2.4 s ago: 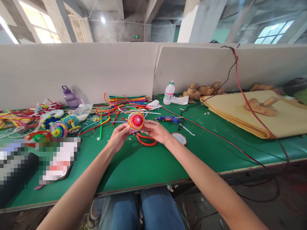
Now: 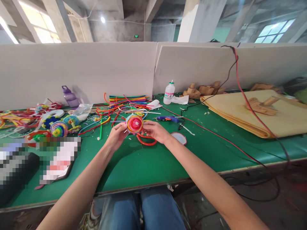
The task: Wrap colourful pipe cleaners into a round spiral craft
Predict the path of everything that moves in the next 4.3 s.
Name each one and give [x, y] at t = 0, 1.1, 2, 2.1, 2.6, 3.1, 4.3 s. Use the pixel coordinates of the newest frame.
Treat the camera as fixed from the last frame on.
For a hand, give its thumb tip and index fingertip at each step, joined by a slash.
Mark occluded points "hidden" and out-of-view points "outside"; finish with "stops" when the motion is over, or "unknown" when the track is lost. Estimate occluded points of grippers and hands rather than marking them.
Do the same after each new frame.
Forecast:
multicoloured round spiral craft: [135, 124] [146, 110] [142, 114] [140, 116] [135, 123] [133, 120] [132, 124]
red pipe cleaner: [98, 127] [102, 124] [93, 98] [119, 119] [127, 119] [129, 118] [126, 110]
left hand: [128, 124]/[127, 126] [111, 121]/[114, 120] [92, 116]/[97, 114] [107, 117]/[113, 116] [130, 123]/[129, 122] [128, 123]/[128, 123] [132, 129]/[137, 127]
right hand: [142, 127]/[142, 126] [151, 117]/[151, 116] [149, 120]/[148, 119] [147, 122]/[147, 121] [143, 125]/[142, 125] [140, 122]/[136, 131] [137, 106]/[134, 109]

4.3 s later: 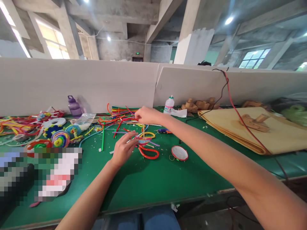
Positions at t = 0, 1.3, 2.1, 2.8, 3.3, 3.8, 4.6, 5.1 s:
multicoloured round spiral craft: [136, 137] [132, 132] [133, 135] [135, 137] [135, 139] [133, 137] [130, 133] [125, 129]
left hand: [136, 143]/[141, 141] [128, 132]/[125, 126] [129, 133]/[128, 129] [129, 134]/[129, 132] [131, 135]/[130, 133] [127, 133]/[126, 130] [123, 132]/[122, 128] [117, 129]/[115, 126]
right hand: [141, 120]/[138, 122] [136, 119]/[134, 120] [137, 120]/[138, 123] [141, 112]/[138, 115] [140, 115]/[139, 117] [146, 114]/[145, 116] [148, 120]/[148, 121] [146, 127]/[144, 129]

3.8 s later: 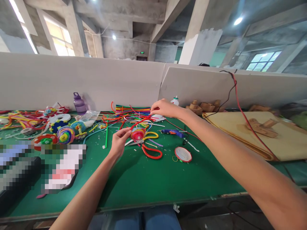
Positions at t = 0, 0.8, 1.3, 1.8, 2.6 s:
multicoloured round spiral craft: [138, 135] [135, 132] [130, 128] [127, 127] [126, 126]
red pipe cleaner: [141, 121] [143, 121] [142, 123] [137, 129] [132, 136]
left hand: [132, 131]/[131, 129] [128, 130]/[127, 126] [122, 127]/[120, 124] [121, 126]/[118, 124] [120, 127]/[118, 124]
right hand: [151, 113]/[150, 116] [153, 119]/[153, 121] [151, 126]/[148, 128] [140, 135]/[138, 136] [132, 135]/[133, 135]

